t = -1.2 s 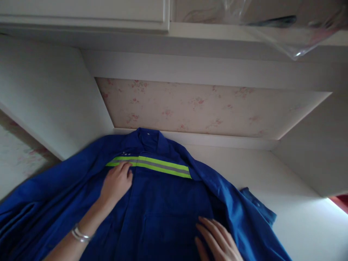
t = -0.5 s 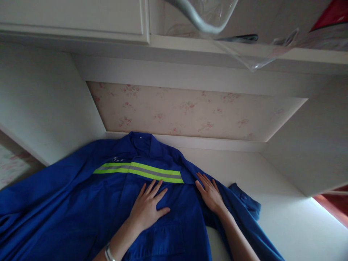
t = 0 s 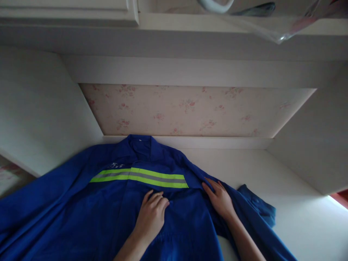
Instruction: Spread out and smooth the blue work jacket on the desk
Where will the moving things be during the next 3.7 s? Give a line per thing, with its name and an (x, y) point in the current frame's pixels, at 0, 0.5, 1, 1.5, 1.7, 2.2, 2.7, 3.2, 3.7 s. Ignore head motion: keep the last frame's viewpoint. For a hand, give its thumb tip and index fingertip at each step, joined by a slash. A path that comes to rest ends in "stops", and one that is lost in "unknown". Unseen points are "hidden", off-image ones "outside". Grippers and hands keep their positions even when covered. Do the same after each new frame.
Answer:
left hand: (165, 202)/(169, 206) (170, 207)/(168, 212) stops

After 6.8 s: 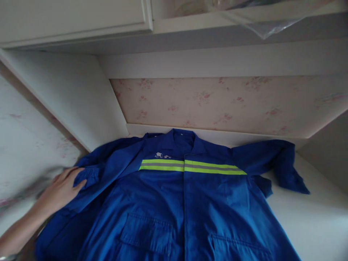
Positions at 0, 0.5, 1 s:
left hand: (89, 177)/(86, 171) (66, 160)/(52, 163) (166, 212)/(171, 200)

